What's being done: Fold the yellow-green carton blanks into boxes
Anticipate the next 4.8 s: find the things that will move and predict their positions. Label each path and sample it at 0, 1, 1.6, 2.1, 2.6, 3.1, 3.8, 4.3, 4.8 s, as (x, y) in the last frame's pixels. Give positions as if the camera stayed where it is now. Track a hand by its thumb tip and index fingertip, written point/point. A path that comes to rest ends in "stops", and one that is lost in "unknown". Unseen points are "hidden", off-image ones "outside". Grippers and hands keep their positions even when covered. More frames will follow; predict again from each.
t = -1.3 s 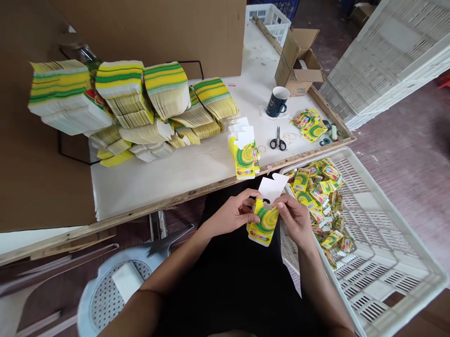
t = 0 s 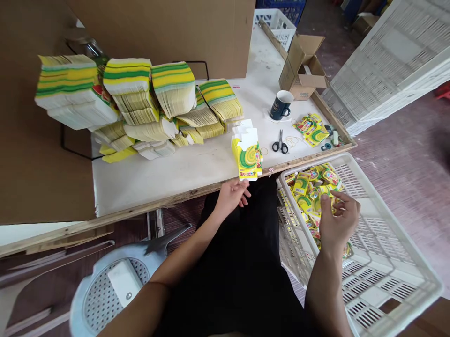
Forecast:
yellow-green carton: (248, 156) (260, 191) (268, 214) (269, 211) (272, 211) hidden hidden hidden hidden
yellow-green carton: hidden (246, 146) (246, 146) (246, 146) (246, 146) (247, 148) (264, 187) (261, 188) (266, 206)
left hand: (253, 179)/(250, 188) (259, 197)/(264, 196) (268, 216)/(267, 198) (267, 210)/(271, 192) (274, 212)/(274, 190) (252, 170)/(255, 160) (260, 194)/(270, 180) (261, 189)/(263, 189) (267, 205)/(266, 188)
right hand: (320, 195)/(325, 193) (265, 200)/(266, 198) (280, 200)/(273, 202) (281, 204)/(274, 194) (277, 199)/(278, 191) (301, 193)/(300, 192) (273, 196)/(275, 190) (267, 197)/(269, 200) (276, 199)/(273, 190)

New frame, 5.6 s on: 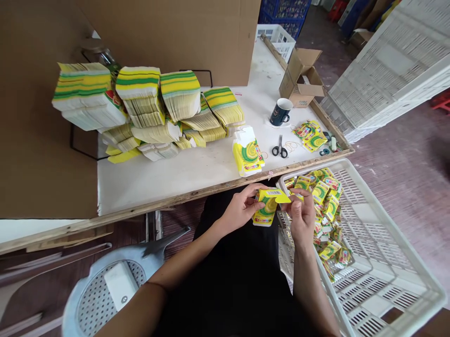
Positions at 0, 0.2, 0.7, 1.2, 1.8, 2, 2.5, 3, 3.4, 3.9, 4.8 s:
yellow-green carton: (248, 151) (248, 151) (248, 151) (248, 152) (266, 178) (255, 185) (261, 185) (264, 205) (266, 209) (267, 204) hidden
left hand: (268, 204)/(268, 190) (267, 204)/(269, 190) (273, 208)/(272, 192) (245, 172)/(253, 162) (254, 192)/(257, 169) (253, 195)/(268, 186) (260, 190)/(252, 176) (265, 207)/(265, 191) (268, 212)/(272, 188) (267, 207)/(271, 187) (246, 172)/(250, 168)
right hand: (291, 199)/(287, 192) (271, 201)/(271, 203) (277, 198)/(275, 190) (306, 195)/(309, 197) (273, 194)/(277, 185) (265, 199)/(266, 189) (267, 196)/(267, 196) (277, 200)/(273, 194) (284, 199)/(278, 190) (269, 199)/(274, 192) (280, 191)/(277, 187)

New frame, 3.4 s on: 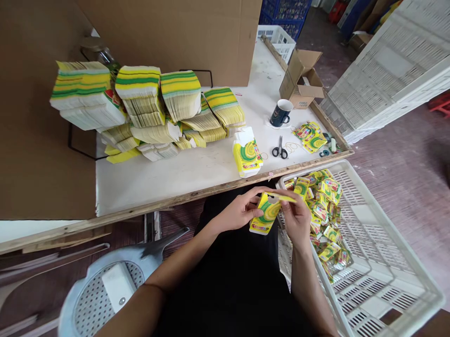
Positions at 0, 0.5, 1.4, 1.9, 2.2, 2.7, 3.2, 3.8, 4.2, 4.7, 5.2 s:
yellow-green carton: (247, 152) (247, 152) (247, 151) (273, 177) (259, 184) (253, 186) (262, 188) (263, 205) (262, 201) (263, 201) (267, 195)
left hand: (269, 214)/(273, 190) (267, 208)/(272, 189) (247, 174)/(250, 170) (260, 203)/(267, 199) (252, 198)/(258, 177) (253, 193)/(259, 191) (259, 198)/(254, 175) (263, 214)/(262, 185) (261, 205)/(264, 185) (263, 206)/(265, 183) (264, 202)/(268, 182)
right hand: (284, 201)/(278, 191) (269, 201)/(274, 193) (280, 193)/(278, 189) (281, 188)/(276, 185) (265, 197)/(271, 190) (259, 199)/(262, 196) (264, 199)/(276, 181) (273, 200)/(271, 201) (286, 194)/(277, 189) (266, 197)/(271, 192) (271, 194)/(275, 187)

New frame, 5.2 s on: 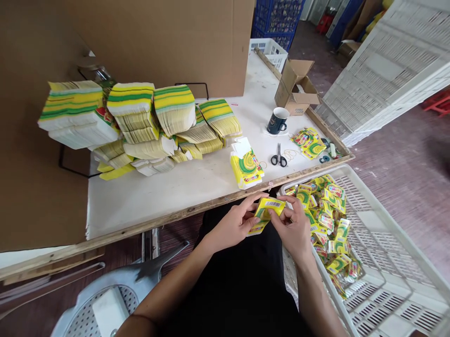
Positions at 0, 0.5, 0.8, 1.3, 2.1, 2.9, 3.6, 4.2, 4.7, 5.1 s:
yellow-green carton: (266, 213) (325, 189) hidden hidden hidden hidden hidden hidden hidden hidden
yellow-green carton: (246, 163) (246, 163) (248, 162) (273, 183) (268, 202) (269, 211) (267, 222) (265, 227) (335, 207) hidden
yellow-green carton: hidden hidden hidden (247, 163) (247, 163) (247, 163) (247, 163) (247, 163) (244, 162) (270, 193)
left hand: (264, 219)/(268, 196) (263, 195)/(262, 173) (248, 184)/(253, 171) (265, 216)/(285, 210) (267, 227)/(280, 205) (265, 219)/(262, 193) (266, 223)/(264, 202) (268, 227)/(266, 203) (256, 185)/(256, 170) (260, 216)/(272, 210)
right hand: (271, 209)/(275, 200) (323, 200)/(328, 200) (297, 201)/(294, 197) (291, 196)/(282, 195) (275, 208)/(272, 207) (272, 219)/(275, 199) (293, 214)/(281, 202) (269, 214)/(270, 203) (292, 209)/(292, 203) (285, 203)/(277, 201)

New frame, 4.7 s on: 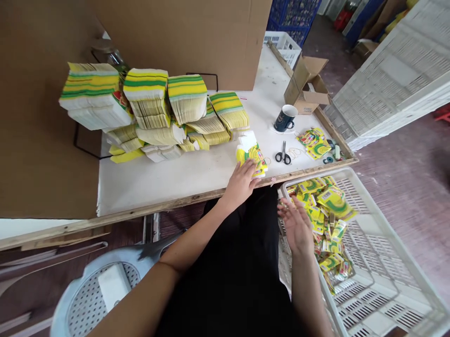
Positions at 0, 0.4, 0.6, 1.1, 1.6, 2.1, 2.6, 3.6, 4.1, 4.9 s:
yellow-green carton: (250, 155) (274, 186) (278, 190) (264, 196) (270, 202) (269, 220) (265, 216) hidden hidden hidden
left hand: (260, 179)/(261, 164) (263, 207)/(274, 202) (266, 214)/(268, 188) (264, 208)/(271, 199) (266, 210)/(262, 185) (270, 227)/(267, 199) (266, 216)/(271, 200) unknown
right hand: (293, 203)/(294, 198) (287, 197)/(280, 195) (280, 203)/(284, 199) (268, 210)/(268, 205) (270, 211)/(282, 193) (281, 211)/(281, 204) (269, 211)/(273, 200) (291, 203)/(288, 200) (280, 174)/(279, 173) (246, 185)/(247, 158)

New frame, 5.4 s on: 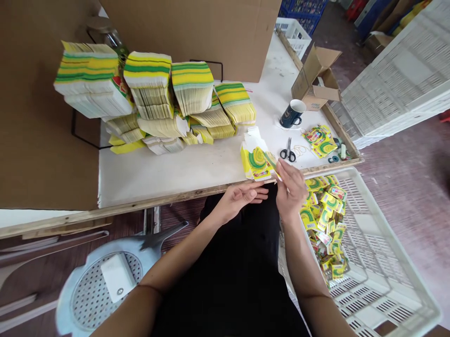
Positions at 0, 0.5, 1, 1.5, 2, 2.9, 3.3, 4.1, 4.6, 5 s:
yellow-green carton: (266, 159) (256, 183) (258, 188) (268, 197) (271, 207) (269, 210) (271, 211) hidden hidden hidden
yellow-green carton: hidden hidden hidden (257, 155) (257, 155) (257, 155) (257, 155) (284, 175) (269, 198) (271, 198)
left hand: (257, 191)/(266, 183) (254, 185)/(267, 182) (260, 190)/(257, 179) (265, 204)/(262, 179) (269, 213)/(269, 185) (270, 208)/(272, 188) (274, 210)/(273, 190) (271, 216)/(285, 211) (267, 214)/(278, 197) (269, 202)/(261, 184)
right hand: (274, 178)/(268, 166) (258, 217)/(254, 204) (264, 199)/(263, 197) (275, 201)/(278, 185) (284, 199)/(283, 189) (272, 203)/(278, 192) (281, 201)/(283, 193) (284, 193)/(282, 190) (272, 206)/(272, 200) (274, 204)/(276, 205)

